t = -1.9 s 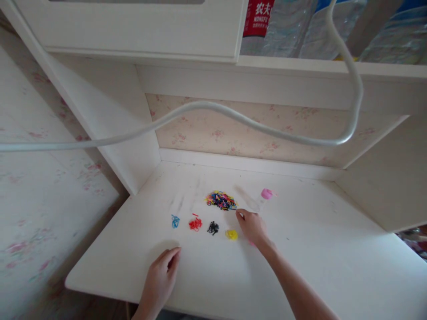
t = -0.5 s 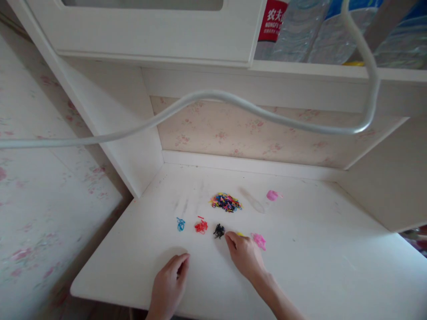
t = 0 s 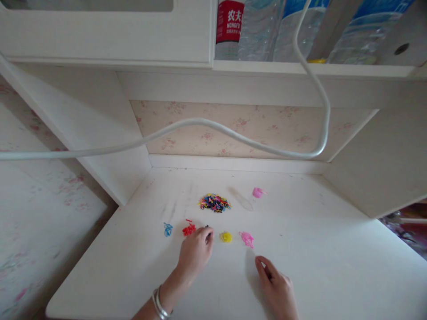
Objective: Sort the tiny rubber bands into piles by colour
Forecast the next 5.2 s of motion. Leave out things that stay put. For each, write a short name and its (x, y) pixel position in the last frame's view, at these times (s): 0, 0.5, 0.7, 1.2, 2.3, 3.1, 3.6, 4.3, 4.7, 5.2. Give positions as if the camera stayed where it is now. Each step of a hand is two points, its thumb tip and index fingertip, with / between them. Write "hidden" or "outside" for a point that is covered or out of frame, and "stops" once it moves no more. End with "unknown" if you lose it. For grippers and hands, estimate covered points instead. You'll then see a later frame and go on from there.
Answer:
black rubber band: hidden hidden (216, 209) (211, 226) hidden hidden hidden hidden hidden hidden
black rubber band: hidden hidden (219, 215) (219, 215) (219, 215) (211, 227) hidden hidden hidden hidden
left hand: (210, 234)/(213, 234) (217, 212)/(215, 214) (216, 211)/(215, 213) (207, 227)/(208, 230) (181, 260)/(183, 257) (180, 261)/(183, 259) (180, 259)/(184, 258) (213, 210)/(214, 207) (214, 208)/(213, 209) (199, 213)/(200, 214)
right hand: (259, 261)/(255, 261) (258, 258)/(253, 259) (259, 259)/(253, 259) (257, 260)/(252, 260) (236, 231)/(233, 232) (216, 225)/(215, 230) (230, 234)/(226, 237) (258, 259)/(254, 258) stops

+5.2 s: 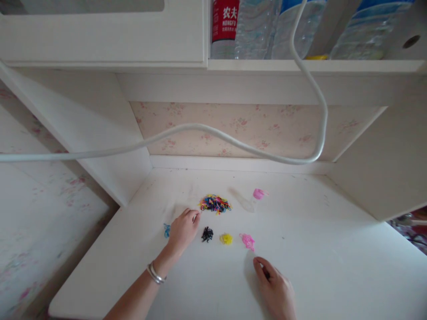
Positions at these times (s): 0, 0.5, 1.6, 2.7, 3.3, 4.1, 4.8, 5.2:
red rubber band: (201, 212) (188, 231) hidden hidden hidden hidden hidden hidden
red rubber band: hidden hidden (219, 211) (185, 229) hidden hidden hidden hidden
blue rubber band: hidden hidden hidden hidden hidden (230, 207) (169, 230) (173, 227)
left hand: (198, 215)/(199, 216) (186, 236)/(188, 234) (172, 260)/(176, 257) (171, 260)/(176, 259) stops
right hand: (256, 261)/(252, 262) (254, 263)/(252, 262) (220, 212)/(219, 215) (190, 230)/(192, 238) (220, 224)/(219, 228) (233, 209)/(232, 212) (172, 231)/(173, 236) (197, 243)/(196, 250)

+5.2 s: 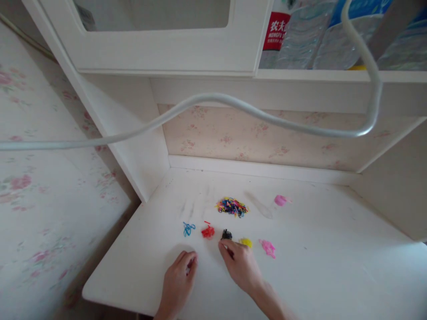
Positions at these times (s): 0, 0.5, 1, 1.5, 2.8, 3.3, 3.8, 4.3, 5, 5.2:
blue rubber band: hidden hidden (242, 209) (230, 225) hidden hidden hidden hidden hidden hidden
yellow rubber band: hidden hidden hidden hidden (239, 217) (242, 214) (248, 241) hidden hidden hidden
left hand: (196, 259)/(199, 259) (241, 236)/(241, 238) (247, 215)/(245, 217) (228, 228)/(228, 228) (182, 255)/(183, 251) (183, 254)/(184, 250) (185, 255)/(186, 251) (211, 255)/(213, 255) (239, 218)/(236, 219) (232, 215)/(230, 217)
right hand: (223, 245)/(220, 252) (290, 279)/(285, 277) (290, 276)/(282, 275) (288, 279)/(281, 277) (239, 220)/(239, 221) (242, 217)/(242, 222) (254, 238)/(252, 247) (272, 255)/(266, 255) (286, 268)/(276, 267) (286, 268)/(276, 267)

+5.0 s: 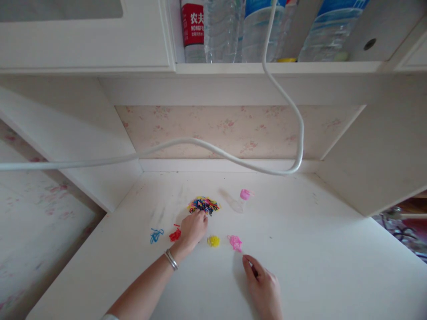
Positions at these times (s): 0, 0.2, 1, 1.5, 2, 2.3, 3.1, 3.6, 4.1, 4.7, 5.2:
blue rubber band: hidden hidden hidden hidden hidden (210, 200) (154, 231) (153, 232) (153, 232) hidden hidden
left hand: (206, 217)/(204, 218) (200, 215)/(199, 217) (212, 205)/(212, 207) (213, 204)/(212, 206) (212, 202)/(212, 206) (211, 201)/(211, 204) (153, 237)/(154, 236) (143, 249)/(145, 246) (152, 240)/(153, 238) (169, 241)/(171, 238) (159, 252)/(160, 249)
right hand: (246, 260)/(241, 260) (246, 261)/(241, 260) (246, 259)/(240, 259) (247, 260)/(241, 259) (247, 260)/(241, 259) (246, 259)/(241, 259) (242, 263)/(241, 262) (240, 265)/(239, 263) (240, 266)/(239, 264) (239, 266)/(238, 264) (241, 262)/(239, 262)

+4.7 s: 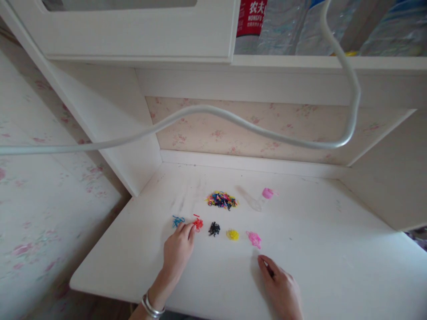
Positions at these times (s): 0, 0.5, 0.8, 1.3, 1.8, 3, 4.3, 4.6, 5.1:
red rubber band: hidden hidden hidden hidden hidden hidden hidden (220, 198) (198, 222)
left hand: (193, 229)/(194, 226) (184, 237)/(184, 235) (176, 247)/(177, 246) (176, 244)/(178, 243) (176, 245)/(178, 244) (179, 246)/(181, 247) (233, 196)/(231, 199) (219, 198)/(219, 200) (196, 225)/(199, 224)
right hand: (261, 261)/(257, 259) (264, 257)/(259, 257) (246, 219)/(243, 222) (229, 197)/(228, 198) (235, 197)/(233, 197) (243, 234)/(240, 235) (279, 261)/(272, 259) (278, 261)/(272, 260) (275, 263)/(271, 262)

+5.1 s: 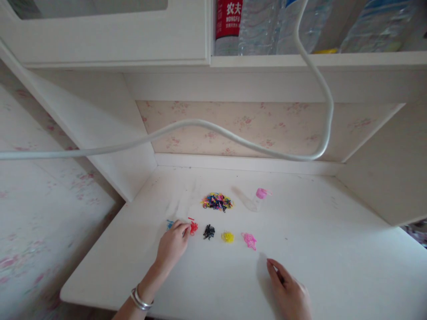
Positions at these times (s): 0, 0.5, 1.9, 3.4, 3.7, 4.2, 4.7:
left hand: (188, 228)/(192, 228) (175, 244)/(177, 240) (169, 253)/(173, 250) stops
right hand: (269, 265)/(266, 263) (268, 257)/(266, 257) (238, 205)/(238, 209) stops

